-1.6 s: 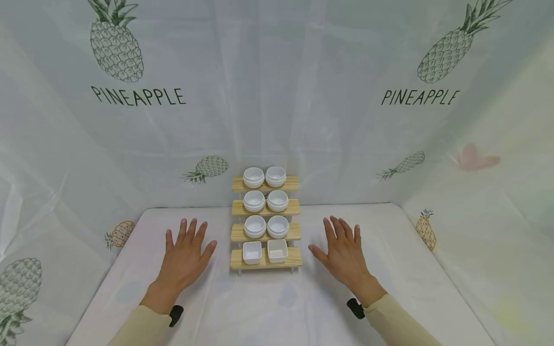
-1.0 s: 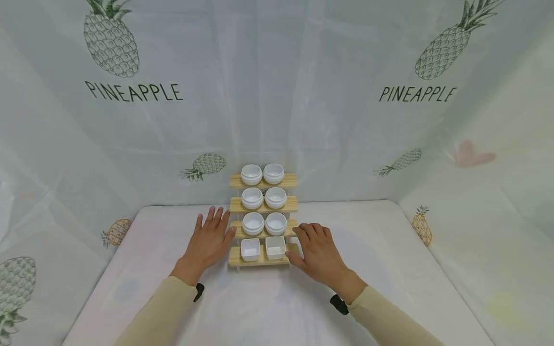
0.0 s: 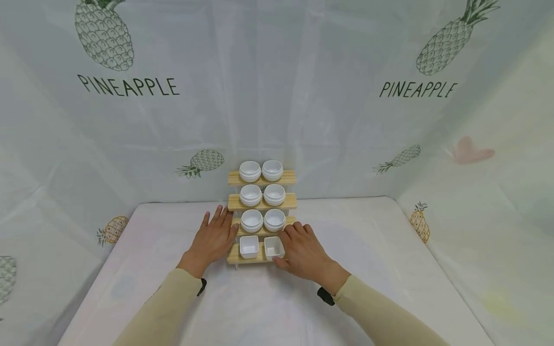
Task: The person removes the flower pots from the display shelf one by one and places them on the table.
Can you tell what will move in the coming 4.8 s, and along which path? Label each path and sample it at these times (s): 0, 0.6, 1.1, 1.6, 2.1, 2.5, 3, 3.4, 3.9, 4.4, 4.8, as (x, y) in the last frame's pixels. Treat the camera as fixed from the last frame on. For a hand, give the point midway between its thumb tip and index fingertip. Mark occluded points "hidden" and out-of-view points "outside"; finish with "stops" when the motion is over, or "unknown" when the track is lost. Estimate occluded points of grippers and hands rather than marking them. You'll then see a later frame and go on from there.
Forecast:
square white flower pot: (274, 248) (289, 245) (321, 228) (315, 228) (313, 229) (310, 235) stops
right hand: (279, 251) (295, 248) (327, 231) (322, 231) (321, 232) (317, 238) (317, 237) (312, 229) (256, 250) (252, 251) (261, 255)

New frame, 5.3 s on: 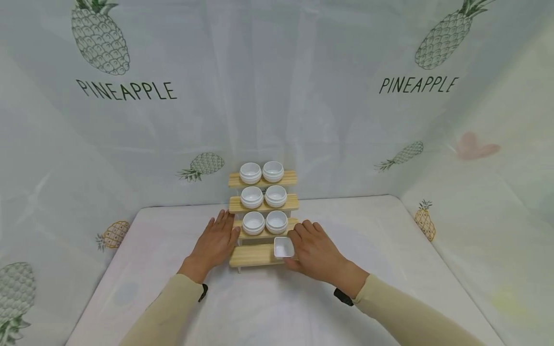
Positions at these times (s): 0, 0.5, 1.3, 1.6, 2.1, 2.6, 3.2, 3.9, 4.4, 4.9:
square white flower pot: (284, 248) (329, 235) (331, 245) stops
round white flower pot: (277, 222) (277, 222) (277, 222) (277, 222) (277, 222) (277, 222) (277, 222) (275, 226) (280, 226) (295, 223)
right hand: (290, 252) (336, 240) (339, 248) (338, 246) (338, 246) (328, 234) (282, 231) (280, 233) (285, 233) (301, 230)

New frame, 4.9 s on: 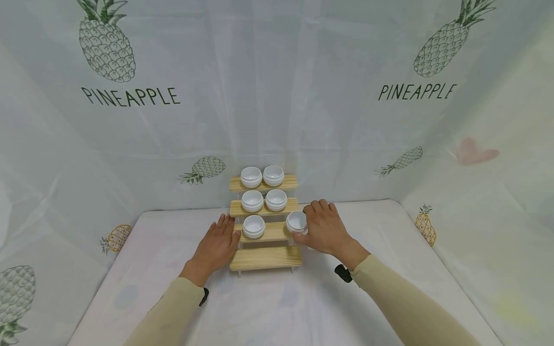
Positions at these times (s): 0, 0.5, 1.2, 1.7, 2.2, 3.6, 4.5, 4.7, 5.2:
round white flower pot: (296, 223) (333, 220) (354, 234) (351, 238) stops
right hand: (303, 228) (340, 226) (362, 241) (359, 245) (359, 246) (295, 227) (257, 230) (257, 229) (264, 231)

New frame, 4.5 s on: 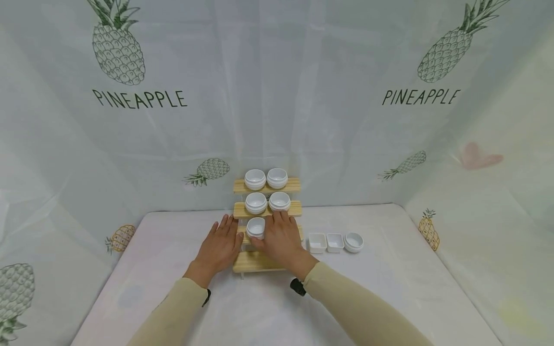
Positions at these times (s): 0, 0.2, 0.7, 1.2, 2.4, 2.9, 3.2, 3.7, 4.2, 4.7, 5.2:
round white flower pot: (255, 228) (256, 228) (264, 229) (278, 227) (374, 231) (375, 240) stops
right hand: (260, 232) (260, 231) (267, 233) (282, 233) (383, 240) (384, 251) (382, 252) (382, 253) (381, 248) (330, 212) (285, 208)

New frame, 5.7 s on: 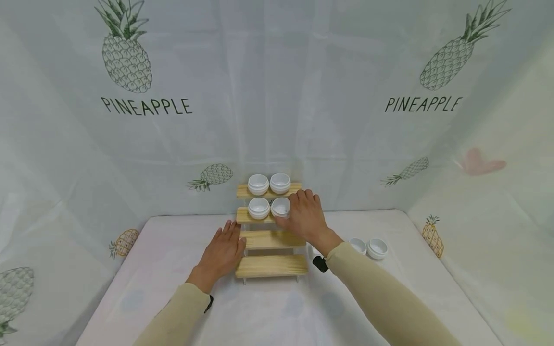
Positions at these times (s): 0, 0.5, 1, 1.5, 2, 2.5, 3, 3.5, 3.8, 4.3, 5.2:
round white flower pot: (280, 208) (289, 216) (309, 233) (324, 258) (324, 271) stops
right hand: (285, 213) (293, 221) (314, 237) (328, 263) (329, 277) (329, 277) (328, 276) (329, 276) (327, 271) (307, 236) (262, 211)

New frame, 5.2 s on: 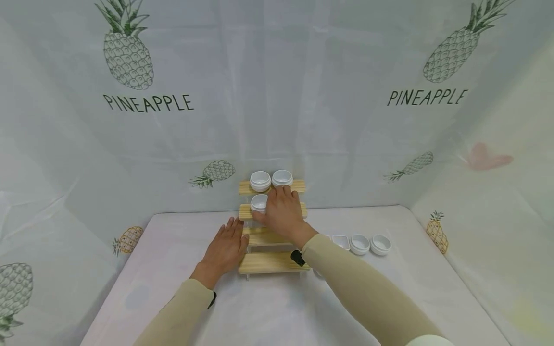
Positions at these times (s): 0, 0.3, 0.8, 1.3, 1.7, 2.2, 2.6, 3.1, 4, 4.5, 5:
round white flower pot: (260, 204) (260, 204) (265, 205) (281, 208) (306, 219) (341, 250) (350, 265) stops
right hand: (264, 207) (264, 207) (269, 210) (286, 215) (311, 224) (347, 255) (357, 270) (354, 271) (351, 253) (310, 194) (289, 186)

